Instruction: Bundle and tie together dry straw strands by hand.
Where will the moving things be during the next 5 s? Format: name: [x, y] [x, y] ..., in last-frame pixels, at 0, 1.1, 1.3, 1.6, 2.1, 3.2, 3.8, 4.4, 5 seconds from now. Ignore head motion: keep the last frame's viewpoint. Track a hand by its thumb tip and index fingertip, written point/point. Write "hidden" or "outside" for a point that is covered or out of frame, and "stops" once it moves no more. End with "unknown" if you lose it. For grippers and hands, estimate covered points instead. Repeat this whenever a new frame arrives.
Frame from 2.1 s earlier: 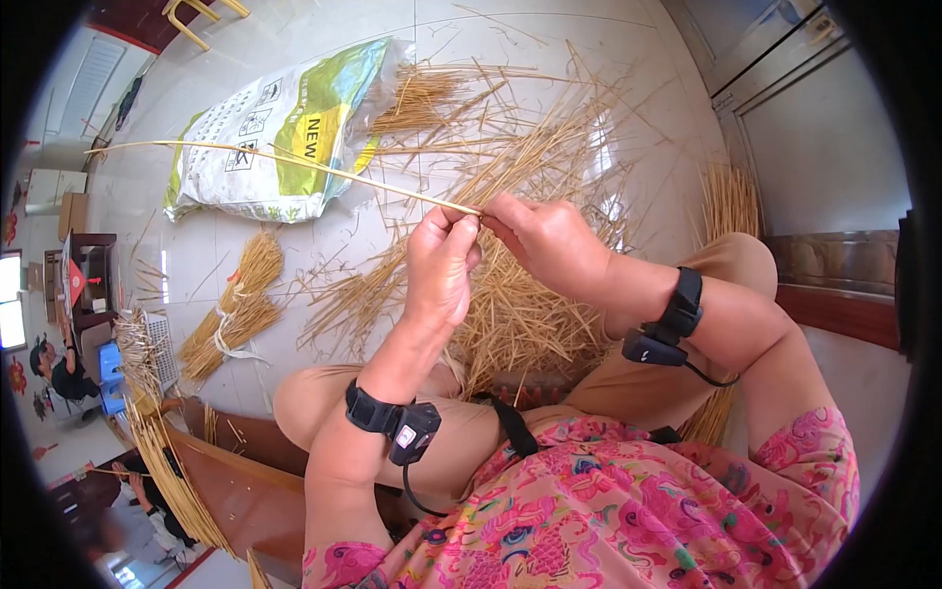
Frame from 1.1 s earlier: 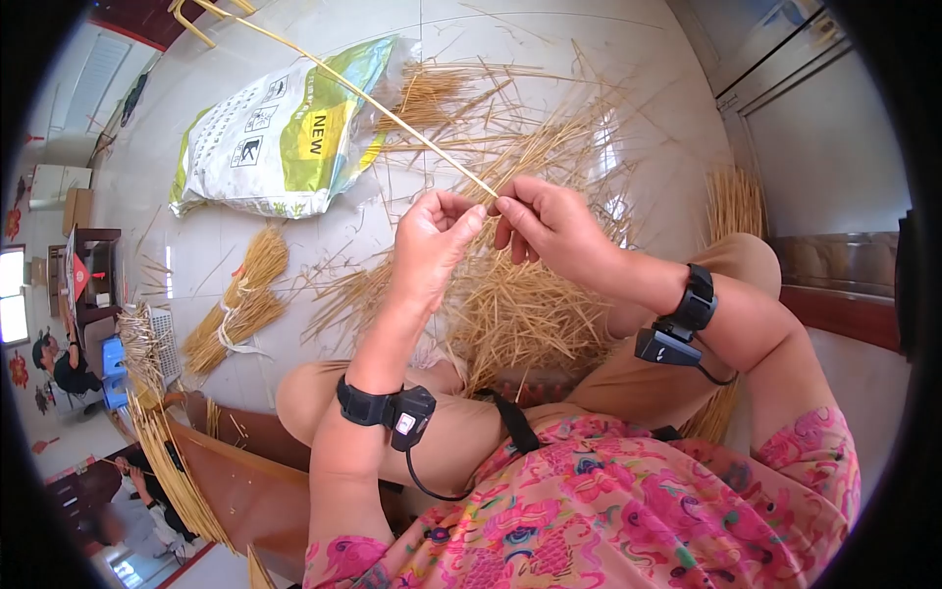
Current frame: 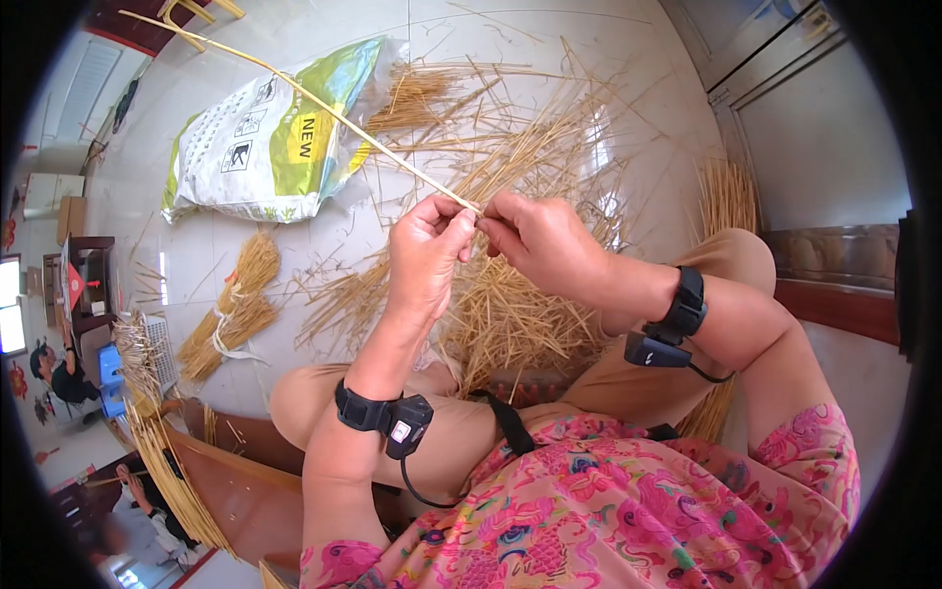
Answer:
long dry straw stalk: [346, 122] [390, 122] [393, 117] [366, 129] [409, 131] [407, 130] [406, 119] [440, 113] [352, 88]
left hand: [473, 212]/[471, 213] [465, 219]/[464, 214] [466, 213]/[465, 209] [472, 217]/[469, 212] [465, 219]/[462, 214] [467, 221]/[464, 215] [469, 218]/[466, 213] [476, 243]/[472, 246] [419, 172]/[428, 160]
right hand: [488, 223]/[500, 223] [478, 229]/[476, 253] [478, 224]/[479, 246] [490, 224]/[497, 227] [479, 219]/[474, 257] [481, 224]/[480, 253] [484, 228]/[484, 248] [485, 214]/[478, 235] [479, 270]/[488, 270]

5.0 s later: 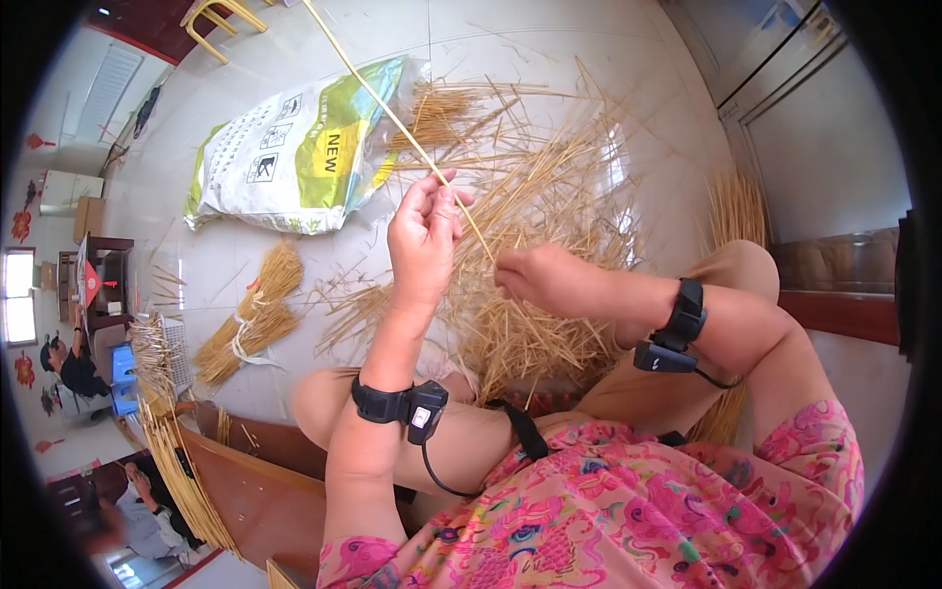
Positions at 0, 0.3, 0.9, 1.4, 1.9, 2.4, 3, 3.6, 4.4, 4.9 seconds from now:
long dry straw stalk: [386, 109] [392, 96] [552, 79] [555, 125] [571, 123] [573, 120] [567, 122] [575, 123] stops
left hand: [448, 189]/[455, 178] [462, 196]/[469, 196] [458, 206]/[456, 200] [467, 212]/[468, 200] [497, 211]/[493, 206] [497, 216]/[491, 212] [497, 217]/[493, 214] [499, 222]/[496, 214] [503, 223]/[503, 217] [504, 223]/[503, 219]
right hand: [501, 280]/[508, 280] [503, 230]/[505, 226] [564, 110]/[548, 104] [553, 135]/[548, 144] [513, 201]/[508, 206] [514, 206]/[511, 209] [515, 207]/[512, 212] [515, 209]/[517, 216] stops

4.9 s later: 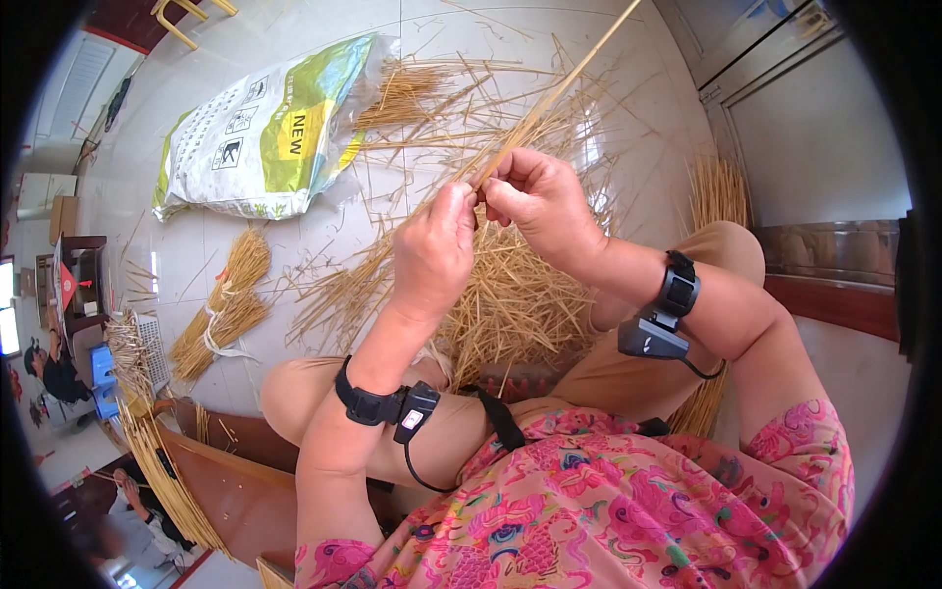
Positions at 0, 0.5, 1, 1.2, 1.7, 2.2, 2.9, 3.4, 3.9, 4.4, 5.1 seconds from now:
long dry straw stalk: [556, 91] [546, 93] [556, 93] [566, 93] [590, 99] [592, 106] [597, 96] [595, 98] [596, 94] [597, 101] [590, 88]
left hand: [470, 202]/[469, 197] [466, 196]/[474, 220] [471, 192]/[472, 215] [475, 195]/[477, 216] [457, 189]/[453, 187] [462, 193]/[456, 193] stops
right hand: [488, 188]/[487, 193] [486, 189]/[489, 191] [487, 187]/[489, 191] [491, 185]/[489, 186] [491, 175]/[487, 172] stops

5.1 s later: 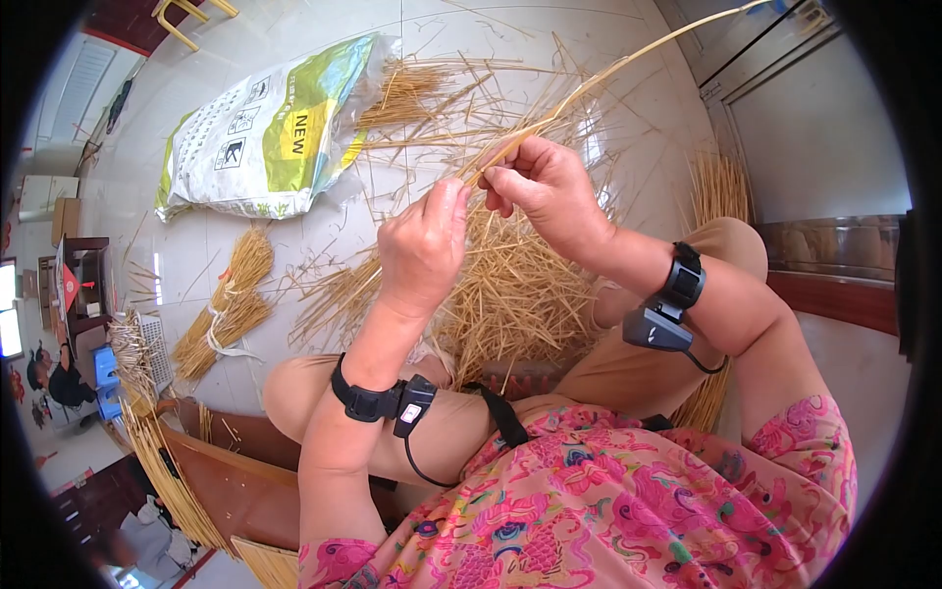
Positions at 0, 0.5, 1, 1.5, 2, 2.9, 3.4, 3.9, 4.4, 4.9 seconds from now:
long dry straw stalk: [589, 84] [566, 84] [571, 86] [547, 83] [550, 84] [584, 64] [603, 61] outside [551, 34] [566, 48]
left hand: [463, 192]/[459, 192] [466, 195]/[459, 197] [468, 199]/[464, 201] [461, 196]/[465, 209] [467, 197]/[467, 203] [471, 200]/[471, 218] [407, 197]/[404, 200] [238, 199]/[242, 198] [393, 181]/[398, 180] [460, 199]/[462, 181]
right hand: [492, 173]/[488, 173] [492, 174]/[492, 176] [492, 174]/[492, 176] [493, 165]/[491, 167] [491, 172]/[489, 173] [502, 165]/[498, 159] [643, 29]/[637, 33] [611, 83]/[607, 86] [483, 183]/[472, 166] [568, 32]/[559, 46]

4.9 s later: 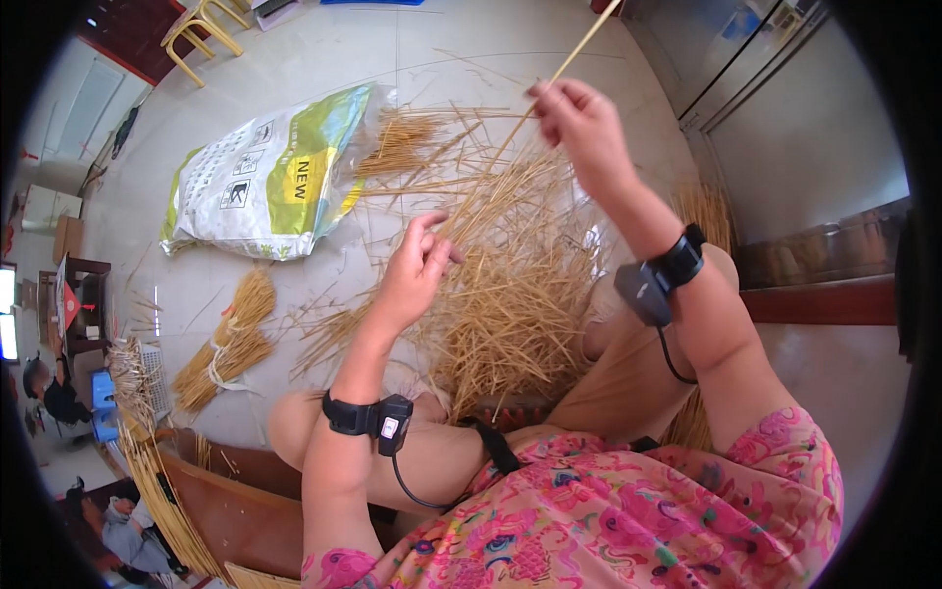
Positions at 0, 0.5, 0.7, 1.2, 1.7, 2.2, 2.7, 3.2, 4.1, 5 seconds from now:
long dry straw stalk: [536, 103] [512, 125] [520, 116] [826, 243] hidden hidden hidden hidden hidden hidden
left hand: [448, 242]/[450, 227] [460, 263]/[471, 272] [453, 247]/[456, 234] [437, 244]/[429, 227] [441, 260]/[435, 251] [433, 280]/[427, 274] [397, 303]/[395, 303] [399, 274]/[395, 268] [382, 270]/[377, 264] [405, 262]/[400, 255]
right hand: [536, 88]/[529, 101] [472, 206]/[471, 220] [497, 154]/[496, 169] [815, 265]/[812, 275] [692, 478]/[693, 478] [768, 343]/[762, 340] [508, 235]/[507, 220] [512, 268]/[514, 256] [518, 258]/[518, 243] [453, 201]/[459, 212]

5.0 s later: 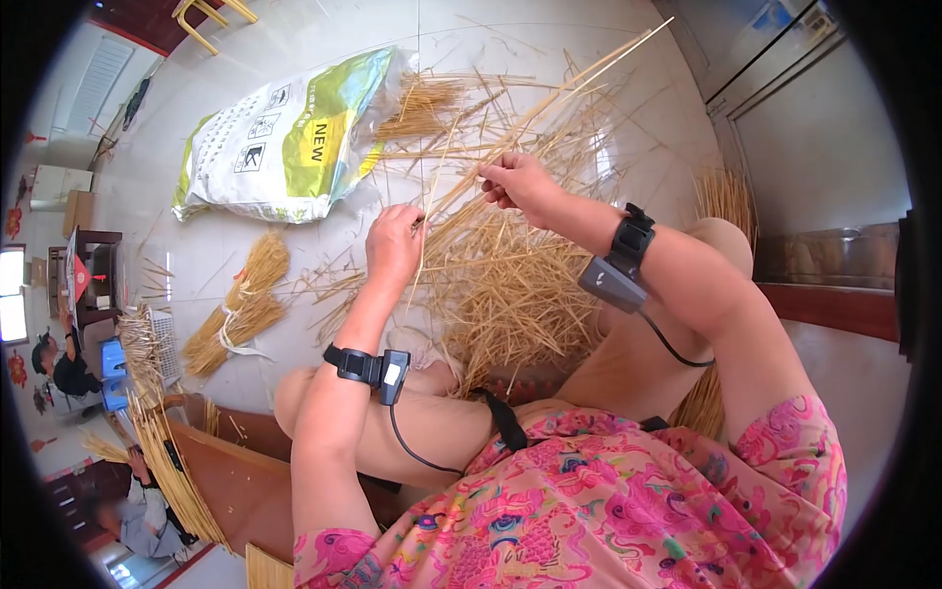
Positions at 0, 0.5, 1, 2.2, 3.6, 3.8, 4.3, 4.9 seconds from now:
long dry straw stalk: [523, 124] [503, 124] [506, 104] [433, 110] [427, 115] [469, 116] [492, 101] [471, 102]
left hand: [426, 227]/[421, 219] [395, 217]/[393, 195] [433, 218]/[432, 207] [303, 219]/[314, 214] [456, 195]/[460, 196] [478, 211]/[479, 214] [491, 224]/[495, 227] [482, 218]/[481, 226]
right hand: [478, 166]/[484, 178] [476, 141]/[487, 153] [495, 102]/[503, 113] [507, 165]/[514, 161] [477, 197]/[477, 209] [478, 178]/[483, 187] [494, 149]/[495, 160] [484, 208]/[486, 212]

